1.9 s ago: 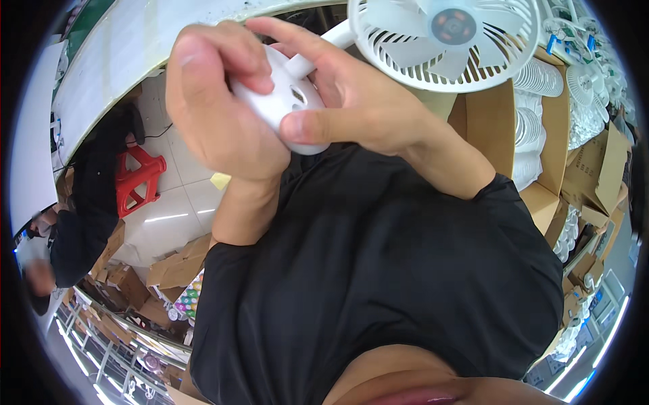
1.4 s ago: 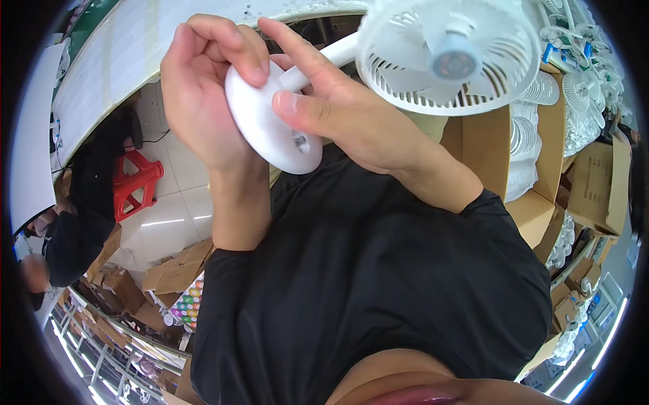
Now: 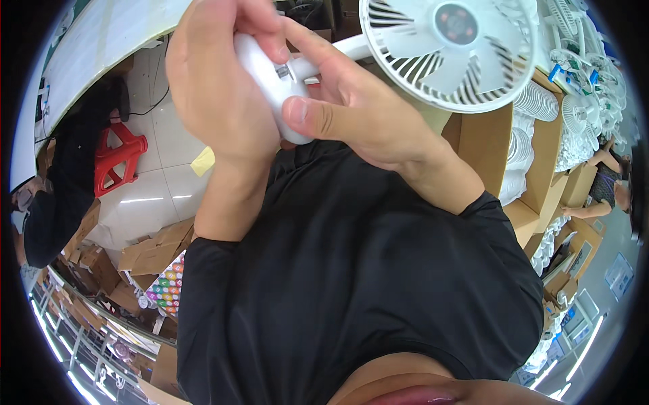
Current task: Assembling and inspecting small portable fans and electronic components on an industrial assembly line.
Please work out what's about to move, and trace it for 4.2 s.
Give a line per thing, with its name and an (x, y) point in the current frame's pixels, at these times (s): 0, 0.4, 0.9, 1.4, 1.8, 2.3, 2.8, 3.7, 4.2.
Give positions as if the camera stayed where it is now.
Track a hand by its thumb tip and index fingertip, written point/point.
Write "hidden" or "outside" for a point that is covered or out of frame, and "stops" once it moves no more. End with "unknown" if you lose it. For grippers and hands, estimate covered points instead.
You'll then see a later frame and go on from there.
white portable fan: (335, 61) (395, 82) (391, 67) outside hidden hidden hidden hidden hidden
white portable fan: hidden hidden hidden hidden hidden hidden hidden (121, 44) (241, 96)
left hand: (211, 4)/(275, 21) (200, 6)/outside (212, 135)/(241, 87) outside outside outside unknown
right hand: (277, 113)/(276, 35) (303, 160)/outside (329, 197)/(267, 25) outside unknown

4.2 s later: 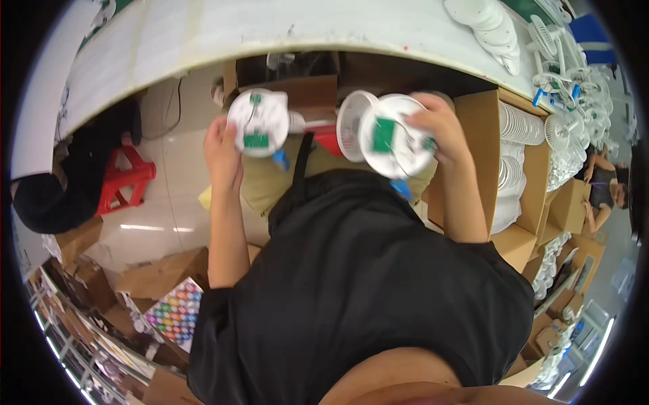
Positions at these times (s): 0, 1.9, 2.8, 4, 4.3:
left hand: (233, 126)/(233, 117) (257, 62)/(270, 50) (294, 113)/(300, 111) (279, 112)/(284, 109) (273, 120)/(277, 117)
right hand: (409, 120)/(398, 111) (419, 160)/(413, 153) (448, 143)/(450, 136) (434, 120)/(433, 112) (446, 111)/(446, 107)

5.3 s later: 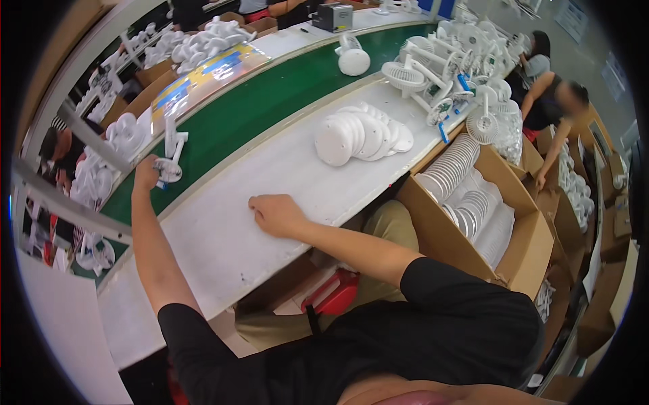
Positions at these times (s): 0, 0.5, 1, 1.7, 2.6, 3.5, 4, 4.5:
white portable fan: (170, 160) (192, 176) (271, 295) (301, 310) (294, 315) (267, 313) (274, 313) (259, 304)
blue cylindrical battery: (161, 185) (204, 202) (307, 306) (325, 330) (335, 330) (316, 307) (331, 243) (262, 293)
left hand: (149, 168)/(150, 153) (173, 170)/(177, 172) (252, 302)/(249, 291) (284, 296)/(277, 288) (297, 302)/(291, 298) (258, 305)/(250, 298) (270, 307)/(265, 302) (260, 299)/(252, 299)
right hand: (261, 210)/(258, 208) (262, 208)/(258, 206) (300, 267)/(280, 249) (333, 287)/(325, 288) (307, 288)/(299, 298) (314, 267)/(305, 250) (327, 255)/(331, 239) (286, 277)/(274, 268)

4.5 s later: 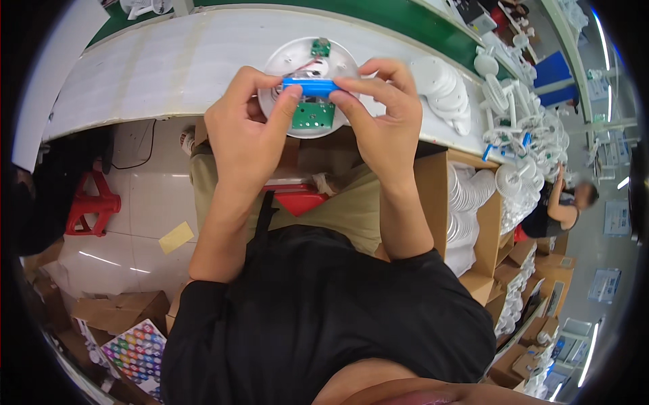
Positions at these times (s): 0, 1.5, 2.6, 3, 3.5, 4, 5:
white portable fan: (309, 86) (260, 78) (313, 115) (308, 124) (301, 135) (307, 137) (326, 162)
round white base cover: (425, 76) (414, 76) (320, 121) (314, 135) (307, 152) (312, 159) (292, 169)
blue cylindrical battery: (309, 87) (257, 79) hidden hidden hidden hidden hidden
left hand: (290, 98)/(282, 92) (222, 94)/(226, 86) (267, 138)/(256, 97) (268, 160)/(257, 114) (269, 175)/(248, 129) (262, 165)/(265, 145) (253, 125)/(294, 141)
right hand: (337, 97)/(340, 78) (411, 83)/(420, 70) (342, 128)/(361, 85) (333, 145)/(350, 99) (324, 172)/(343, 126) (312, 170)/(312, 133) (307, 194)/(294, 128)

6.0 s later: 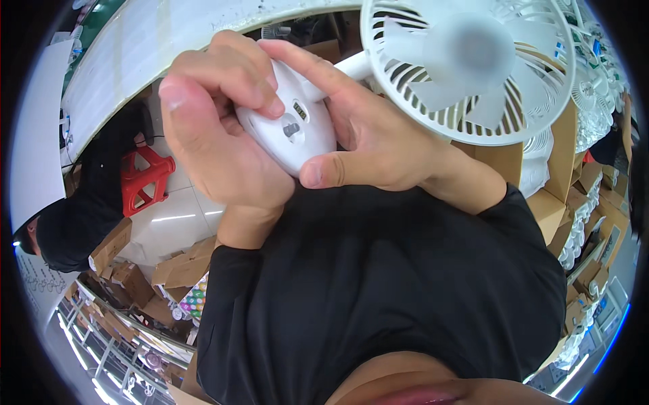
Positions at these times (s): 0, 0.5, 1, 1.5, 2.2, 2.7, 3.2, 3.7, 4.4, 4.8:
white portable fan: (350, 86) (340, 81) (340, 82) (324, 97) (323, 113) (332, 33) outside hidden hidden hidden
round white base cover: (266, 132) (266, 139) (273, 134) (242, 147) (248, 176) (258, 106) outside hidden hidden hidden
left hand: (168, 89)/(255, 96) (183, 84)/(264, 97) (203, 51)/(268, 57) (154, 98)/(228, 91) (176, 120)/(262, 92) (200, 62)/(245, 56) outside outside outside outside
right hand: (300, 171)/(271, 58) (287, 156)/(263, 64) (302, 148)/(270, 75) (278, 180)/(264, 70) (292, 198)/(258, 57) (293, 145)/(254, 48) outside outside outside outside

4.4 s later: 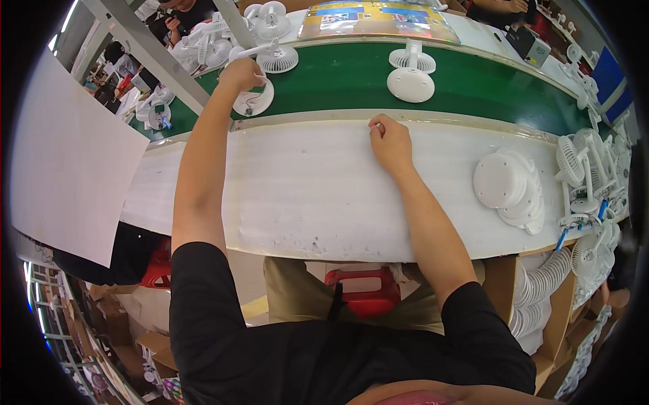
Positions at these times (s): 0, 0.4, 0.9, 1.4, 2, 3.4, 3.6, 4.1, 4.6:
white portable fan: (251, 94) (289, 128) (330, 302) (330, 351) (317, 366) (327, 362) (332, 361) (288, 325) (277, 269)
left hand: (252, 81)/(250, 79) (259, 120)/(261, 118) (310, 281)/(312, 259) (340, 337)/(338, 328) (337, 333)/(335, 328) (323, 319)/(316, 316) (325, 319)/(320, 318) (260, 309)/(259, 297) (247, 271)/(246, 261)
right hand: (377, 131)/(373, 130) (373, 140)/(369, 136) (370, 260)/(354, 239) (375, 295)/(359, 285) (364, 326)/(358, 305) (345, 313)/(342, 311) (349, 314)/(348, 312) (278, 296)/(264, 287) (330, 281)/(335, 268)

